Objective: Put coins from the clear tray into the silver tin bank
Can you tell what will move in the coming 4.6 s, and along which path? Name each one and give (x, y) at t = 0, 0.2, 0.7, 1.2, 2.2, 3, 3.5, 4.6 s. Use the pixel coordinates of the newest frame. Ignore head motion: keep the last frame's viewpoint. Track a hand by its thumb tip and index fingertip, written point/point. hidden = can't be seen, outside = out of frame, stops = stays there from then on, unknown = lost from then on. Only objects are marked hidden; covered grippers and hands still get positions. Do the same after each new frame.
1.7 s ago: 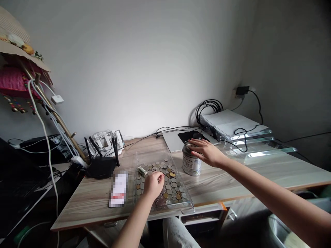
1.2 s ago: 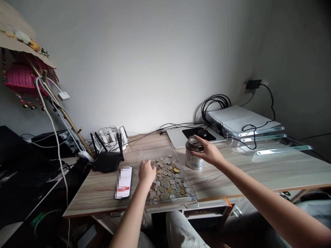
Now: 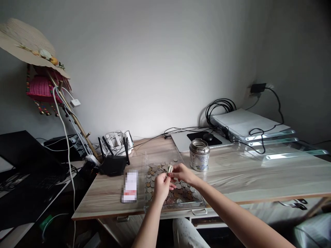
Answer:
folded banknote: (170, 169) (172, 167) (197, 142) hidden hidden hidden hidden hidden
left hand: (171, 174)/(173, 176) (172, 175)/(174, 180) (173, 178)/(176, 179) (173, 179)/(176, 180) (181, 199)/(178, 180) (166, 202)/(167, 195) (167, 202)/(168, 201) (168, 175)/(168, 177)
right hand: (169, 172)/(170, 173) (170, 173)/(172, 176) (201, 141)/(202, 143) (202, 142)/(200, 144) (171, 175)/(167, 165) (185, 200)/(177, 193) (180, 202)/(176, 199) (166, 172)/(172, 178)

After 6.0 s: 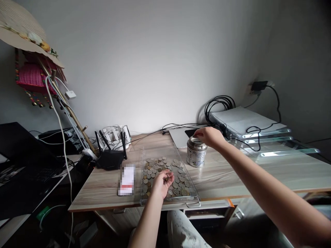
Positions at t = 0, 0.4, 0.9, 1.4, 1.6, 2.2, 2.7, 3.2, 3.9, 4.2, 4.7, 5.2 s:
handful of coins: (167, 180) (169, 177) (167, 178) (161, 176) (160, 175) (159, 176) (159, 176) (161, 179) (165, 183) stops
left hand: (168, 175)/(169, 171) (170, 173)/(169, 172) (167, 171)/(169, 170) (160, 171)/(162, 169) (157, 171)/(159, 168) (173, 173)/(173, 172) (161, 171)/(161, 167) (167, 171)/(167, 174) (167, 176)/(168, 171) (168, 174)/(167, 171) stops
right hand: (196, 137)/(194, 137) (191, 142)/(187, 140) (176, 157)/(175, 159) (198, 139)/(196, 141) (196, 140)/(194, 141) (172, 170)/(171, 172) (195, 136)/(193, 136) (178, 158)/(175, 155) (201, 137)/(200, 139) (186, 148)/(183, 148) (178, 154)/(175, 154) (198, 138)/(194, 138)

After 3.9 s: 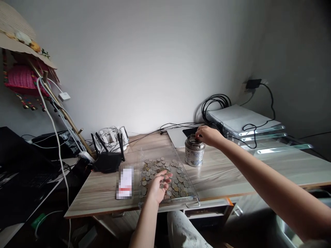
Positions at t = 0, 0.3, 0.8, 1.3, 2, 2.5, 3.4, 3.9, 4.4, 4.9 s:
left hand: (165, 177)/(166, 171) (166, 174)/(165, 172) (165, 175)/(166, 170) (165, 173)/(166, 171) (161, 171)/(164, 170) (160, 169)/(163, 168) (156, 170)/(161, 168) stops
right hand: (198, 136)/(198, 138) (183, 148)/(180, 147) (176, 154)/(172, 154) (195, 138)/(191, 137) (169, 158)/(168, 159) (196, 138)/(192, 139) (169, 158)/(166, 159) (194, 137)/(193, 138) (162, 176)/(158, 174) (188, 135)/(185, 135)

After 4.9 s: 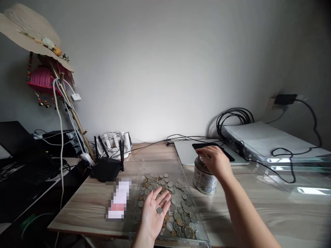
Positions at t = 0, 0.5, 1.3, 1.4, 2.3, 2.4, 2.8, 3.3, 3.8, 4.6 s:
small bunch of gold and silver coins: hidden hidden hidden hidden hidden hidden hidden (148, 188) (153, 195) (164, 196)
left hand: (153, 191)/(161, 187) (153, 191)/(162, 187) (154, 192)/(161, 186) (155, 192)/(162, 187) (170, 210)/(167, 201) (168, 212)/(167, 204) (165, 215)/(166, 214) (149, 183)/(149, 186) (154, 187)/(155, 186) (163, 195)/(165, 190)
right hand: (199, 154)/(195, 153) (206, 154)/(201, 152) (183, 167)/(181, 167) (200, 157)/(200, 157) (173, 216)/(166, 200) (177, 222)/(167, 203) (184, 225)/(177, 220) (191, 238)/(183, 235) (196, 240)/(190, 236) (201, 157)/(198, 155)

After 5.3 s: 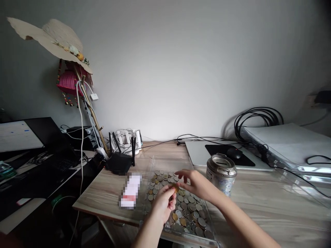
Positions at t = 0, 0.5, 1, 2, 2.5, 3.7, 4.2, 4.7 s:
left hand: (176, 188)/(175, 190) (173, 192)/(173, 184) (174, 188)/(175, 189) (169, 187)/(171, 186) (170, 188)/(170, 182) (166, 182)/(173, 183) (165, 182)/(172, 183) (161, 180)/(170, 181)
right hand: (181, 181)/(177, 177) (213, 157)/(210, 156) (223, 160)/(218, 159) (174, 185)/(173, 188) (220, 160)/(217, 160) (212, 156)/(208, 153) (218, 156)/(217, 155) (170, 198)/(169, 201)

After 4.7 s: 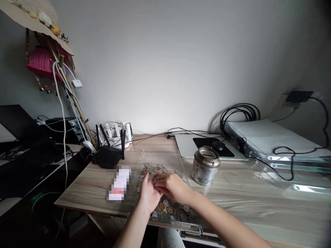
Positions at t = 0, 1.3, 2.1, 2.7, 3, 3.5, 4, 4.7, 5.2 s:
left hand: (150, 173)/(159, 173) (177, 217)/(177, 202) (160, 220)/(163, 209) (155, 222)/(154, 218) (155, 221)/(158, 219) (168, 192)/(168, 195) (169, 185)/(170, 191) stops
right hand: (158, 190)/(157, 192) (177, 214)/(167, 197) (190, 219)/(180, 208) (193, 224)/(190, 224) (189, 220)/(187, 220) (170, 190)/(171, 191) (198, 150)/(199, 150) (188, 165)/(185, 162) (185, 164)/(182, 163)

